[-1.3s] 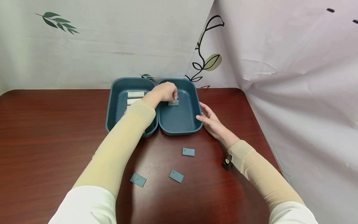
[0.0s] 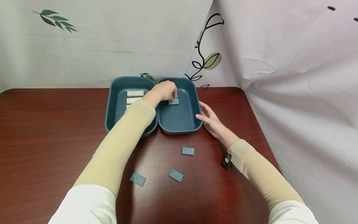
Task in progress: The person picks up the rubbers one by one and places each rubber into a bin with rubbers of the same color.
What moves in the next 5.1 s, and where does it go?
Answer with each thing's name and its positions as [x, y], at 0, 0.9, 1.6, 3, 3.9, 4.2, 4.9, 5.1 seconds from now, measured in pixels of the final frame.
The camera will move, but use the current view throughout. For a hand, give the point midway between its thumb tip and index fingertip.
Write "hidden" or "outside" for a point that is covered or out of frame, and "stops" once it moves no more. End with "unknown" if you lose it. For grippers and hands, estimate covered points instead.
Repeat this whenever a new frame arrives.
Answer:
left hand: [172, 98] [171, 98] [171, 96] [155, 126] [146, 167] [146, 174] [141, 183] [140, 183]

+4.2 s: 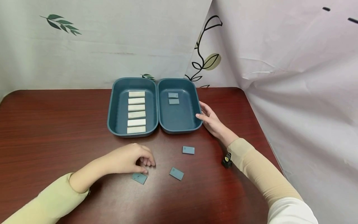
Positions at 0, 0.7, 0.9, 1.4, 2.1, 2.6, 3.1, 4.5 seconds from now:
blue-gray rectangular rubber: [139, 177] [141, 177] [141, 176] [140, 177] [139, 179] [145, 168] [148, 153] [163, 110]
left hand: [147, 172] [142, 181] [141, 181] [140, 182] [138, 183] [145, 171] [149, 154] [165, 107]

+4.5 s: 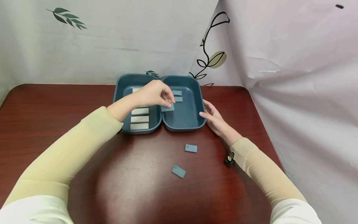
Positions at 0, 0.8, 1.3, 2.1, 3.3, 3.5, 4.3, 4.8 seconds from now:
blue-gray rectangular rubber: [167, 108] [174, 100] [176, 103] [177, 106] stops
left hand: [169, 105] [175, 98] [178, 100] stops

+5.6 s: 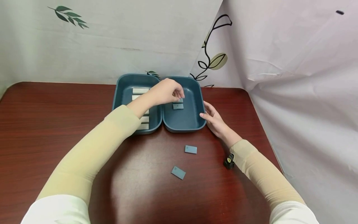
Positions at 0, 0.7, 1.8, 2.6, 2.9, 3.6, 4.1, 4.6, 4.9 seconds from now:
left hand: [179, 98] [181, 116] [179, 154] [178, 166] [177, 170] [175, 175] [175, 176] [176, 178] [175, 179]

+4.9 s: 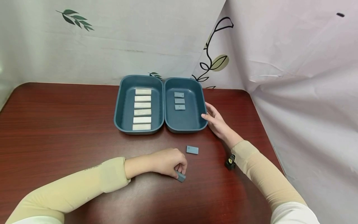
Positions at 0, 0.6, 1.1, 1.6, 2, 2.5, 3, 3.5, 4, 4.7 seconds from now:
blue-gray rectangular rubber: [180, 176] [180, 167] [183, 156] [184, 141] [184, 128] [184, 114] [184, 111] [182, 110] [181, 112] [181, 114]
left hand: [177, 179] [178, 169] [180, 157] [181, 142] [181, 128] [181, 114] [181, 110] [180, 109] [180, 111] [179, 113]

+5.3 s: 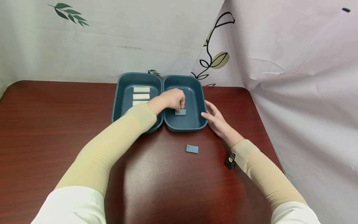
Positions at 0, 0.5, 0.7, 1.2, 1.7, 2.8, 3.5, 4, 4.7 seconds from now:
left hand: [179, 110] [178, 108] [178, 108] [178, 108] [178, 108] [191, 114] [194, 130] [192, 140] [192, 147]

